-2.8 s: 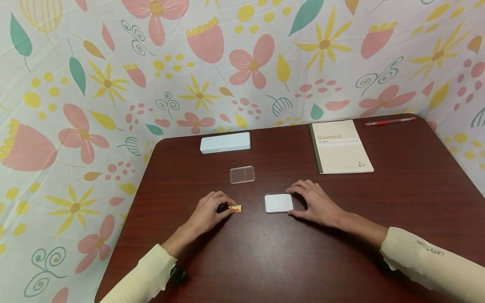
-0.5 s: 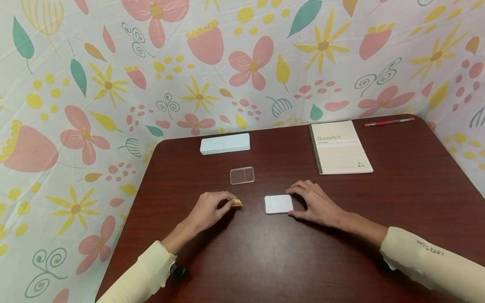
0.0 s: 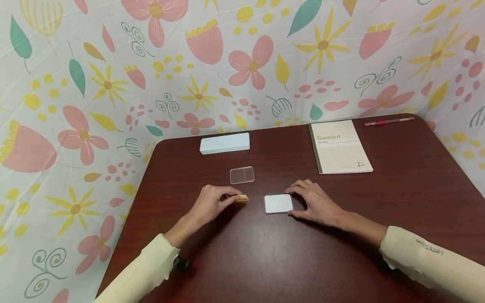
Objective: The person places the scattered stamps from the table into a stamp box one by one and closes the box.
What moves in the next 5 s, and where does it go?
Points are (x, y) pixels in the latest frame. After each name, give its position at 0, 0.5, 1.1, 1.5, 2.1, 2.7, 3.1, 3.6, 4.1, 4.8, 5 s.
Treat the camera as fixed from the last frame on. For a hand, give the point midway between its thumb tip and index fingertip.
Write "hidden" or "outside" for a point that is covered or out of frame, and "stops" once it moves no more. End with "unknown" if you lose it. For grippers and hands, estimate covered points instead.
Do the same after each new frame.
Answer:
orange and yellow stamp: (242, 198) (254, 196) (268, 198) (272, 203) stops
left hand: (248, 197) (259, 195) (272, 198) (277, 201) (279, 201) (279, 202) (279, 202) (278, 200) (280, 193) (283, 199) (283, 201)
right hand: (294, 202) (294, 202) (294, 203) (294, 203) (293, 203) (293, 202) (294, 203) (294, 202) (303, 196) (322, 198) (325, 200)

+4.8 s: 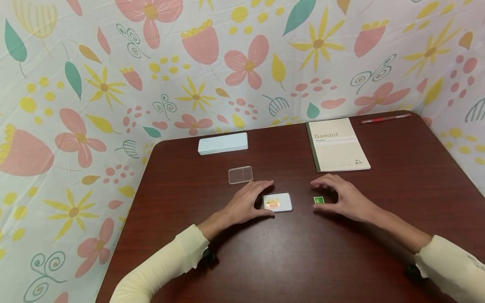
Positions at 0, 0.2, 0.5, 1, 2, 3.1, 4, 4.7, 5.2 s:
right hand: (321, 196) (324, 198) (326, 200) (326, 202) (327, 205) (326, 203) (326, 200) (325, 200) (321, 197)

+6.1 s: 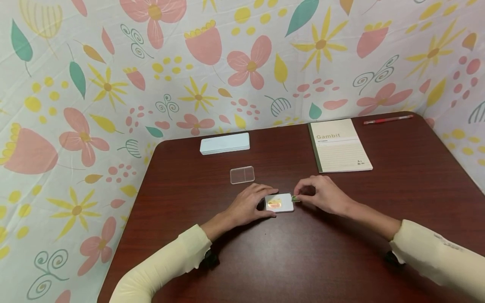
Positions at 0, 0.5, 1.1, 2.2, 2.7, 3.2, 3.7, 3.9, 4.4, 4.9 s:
right hand: (304, 198) (297, 202) (294, 200) (292, 199) (293, 200) (293, 200) (293, 195) (293, 193) (291, 195) (284, 181)

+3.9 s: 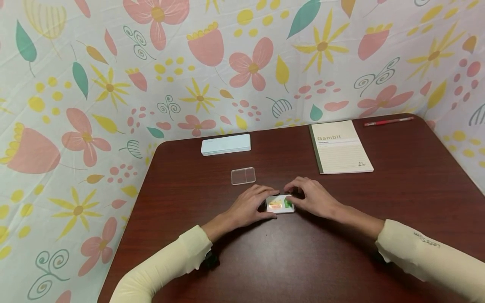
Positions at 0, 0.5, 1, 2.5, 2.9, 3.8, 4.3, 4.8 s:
left hand: (286, 204) (283, 200) (267, 182) (246, 176) (246, 176) (246, 177) stops
right hand: (294, 194) (292, 196) (285, 182) (260, 174) stops

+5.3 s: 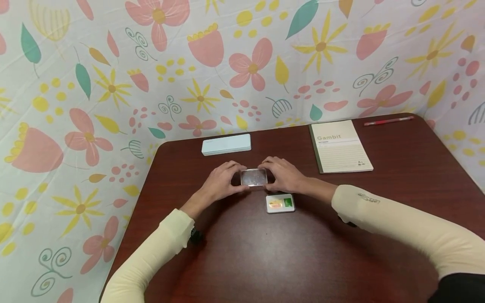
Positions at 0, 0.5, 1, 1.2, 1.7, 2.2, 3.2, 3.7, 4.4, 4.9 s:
clear plastic box lid: (254, 178) (265, 183) (276, 193) (277, 197) (280, 201) stops
left hand: (255, 178) (266, 185) (275, 195) (278, 198) (281, 203) stops
right hand: (269, 178) (280, 185) (292, 193) (294, 196) (297, 200) stops

